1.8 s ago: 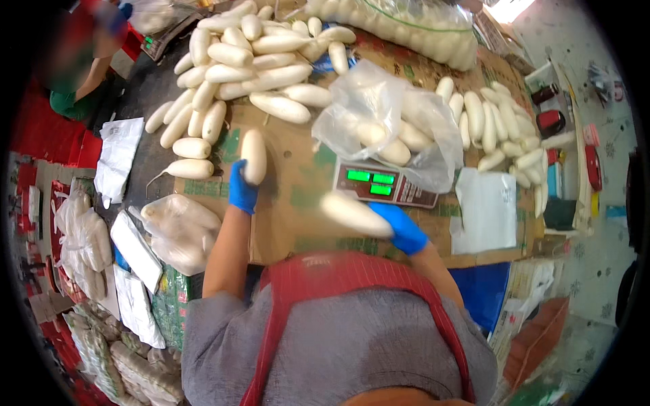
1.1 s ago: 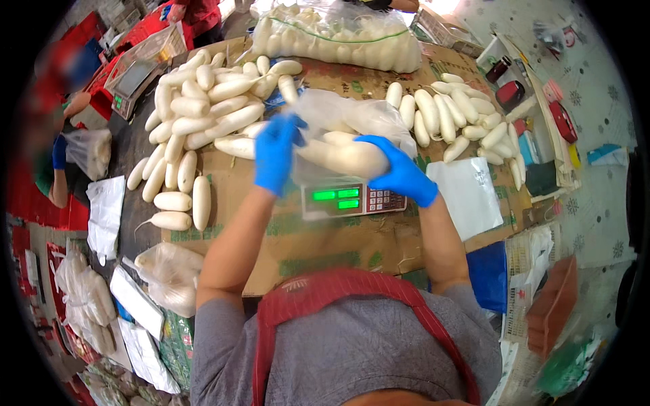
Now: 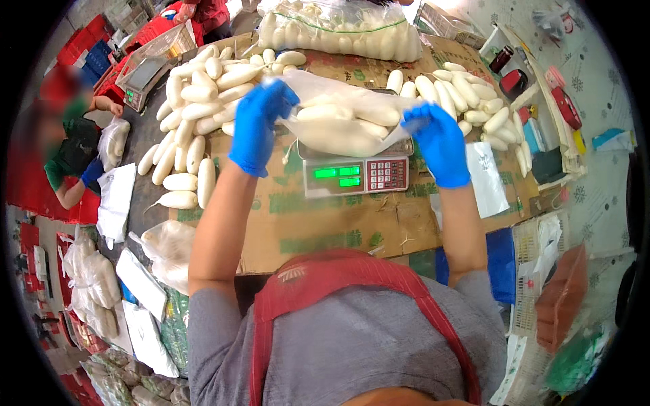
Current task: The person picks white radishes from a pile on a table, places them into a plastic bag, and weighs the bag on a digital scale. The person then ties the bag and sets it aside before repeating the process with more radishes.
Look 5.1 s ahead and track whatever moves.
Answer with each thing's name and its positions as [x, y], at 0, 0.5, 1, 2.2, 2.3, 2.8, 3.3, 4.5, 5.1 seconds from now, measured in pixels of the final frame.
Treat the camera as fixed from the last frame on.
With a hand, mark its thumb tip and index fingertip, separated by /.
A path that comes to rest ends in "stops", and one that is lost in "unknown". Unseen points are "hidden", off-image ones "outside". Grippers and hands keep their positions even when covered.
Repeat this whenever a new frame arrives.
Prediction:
clear plastic bag of radishes: [342, 120] [281, 225] [270, 241] [276, 240] [280, 237] [207, 240] [133, 261] stops
clear plastic bag: hidden hidden hidden hidden hidden hidden hidden [311, 162] [288, 202]
left hand: [277, 85]/[291, 98] [250, 171]/[277, 161] [228, 232]/[226, 233] [239, 240]/[236, 235] [265, 244]/[250, 226] [155, 247]/[162, 240] [104, 257]/[110, 252] [298, 202]/[301, 199] [233, 226]/[213, 213]
right hand: [431, 111]/[414, 108] [288, 138]/[263, 146] [320, 255]/[315, 257] [316, 252]/[316, 249] [314, 245]/[316, 245] [260, 211]/[246, 205] [297, 225]/[291, 225] [309, 184]/[309, 179] [342, 163]/[342, 172]

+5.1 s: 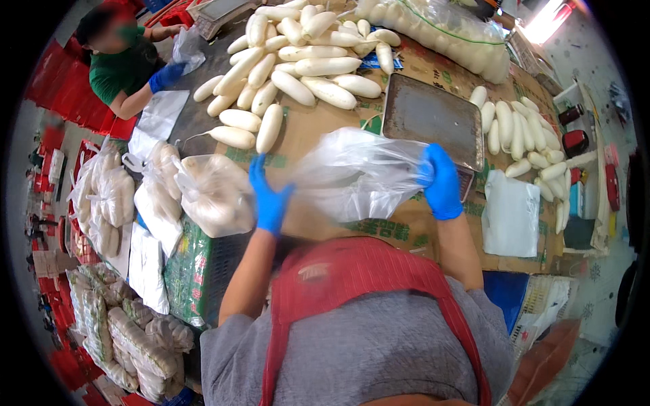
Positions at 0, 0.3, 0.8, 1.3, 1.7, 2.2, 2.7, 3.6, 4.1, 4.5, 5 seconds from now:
white radish: [269, 128] [269, 128] [269, 128] [270, 123] [334, 197] [321, 204] [325, 210] [309, 206] [317, 202] [322, 204] [318, 200]
clear plastic bag: [361, 175] [366, 180] [331, 201] [334, 195] [309, 182] [300, 192] [316, 189] [302, 191] [307, 182] [310, 187] [303, 182]
white radish with long root: [232, 137] [232, 137] [232, 137] [232, 137] [232, 137] [232, 141] [314, 90] [320, 189] [318, 183] [325, 187] [327, 184]
short white radish: [241, 120] [241, 120] [241, 120] [241, 120] [241, 120] [244, 119] [266, 138] [275, 133] [294, 195] [293, 195] [292, 188]
tapered white radish: [329, 92] [329, 92] [329, 92] [329, 92] [329, 92] [329, 92] [329, 92] [329, 92] [320, 89] [339, 109] [306, 172]
left hand: [291, 181]/[273, 161] [337, 178]/[331, 162] [284, 189]/[281, 184] [276, 186]/[284, 185] [266, 160]/[276, 162] [267, 183]/[274, 178] [264, 179]/[275, 176] [255, 177]/[266, 178] [254, 165]/[266, 159] [251, 175]/[263, 168] [251, 165]/[265, 158]
right hand: [427, 156]/[424, 165] [392, 154]/[390, 148] [341, 200]/[339, 200] [278, 141]/[269, 120] [312, 187]/[311, 175] [234, 150]/[231, 131] [315, 88]/[307, 76] [270, 139]/[266, 116] [323, 113]/[321, 107] [334, 107]/[335, 110] [322, 150]/[315, 144]

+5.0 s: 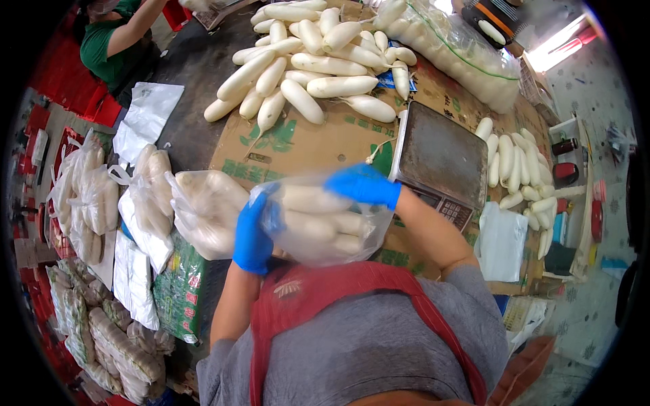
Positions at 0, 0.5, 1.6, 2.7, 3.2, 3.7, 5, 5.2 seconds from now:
clear plastic bag: [320, 220] [315, 216] [315, 219] [485, 178] [465, 164] [468, 164] [462, 161] [476, 165]
smooth white radish: [302, 100] [302, 100] [324, 210] hidden [467, 157] [466, 157] [462, 153] [461, 154]
left hand: [264, 198]/[278, 188] [258, 204]/[270, 196] [262, 198]/[272, 187] [460, 51]/[463, 58] [429, 121]/[425, 119] [408, 94]/[401, 90] [438, 136]/[442, 143] [447, 144]/[452, 152]
right hand: [337, 182]/[328, 173] [346, 118]/[348, 104] [340, 227]/[323, 195] [540, 208]/[539, 206] [501, 200]/[500, 195] [565, 197]/[573, 185] [453, 168]/[465, 154] [462, 156]/[470, 148]

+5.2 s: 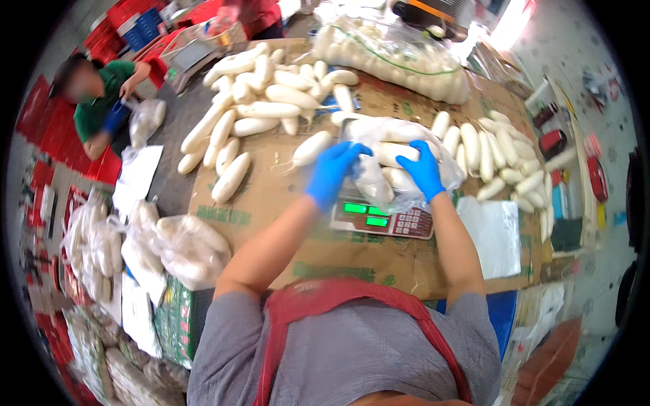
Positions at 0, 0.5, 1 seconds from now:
smooth white radish: [396, 154] [398, 160] [410, 162]
left hand: [357, 150]/[366, 156] [349, 152]/[359, 155] [337, 147]/[349, 148]
right hand: [401, 156]/[411, 145] [405, 160]/[410, 151] [436, 171]/[433, 159]

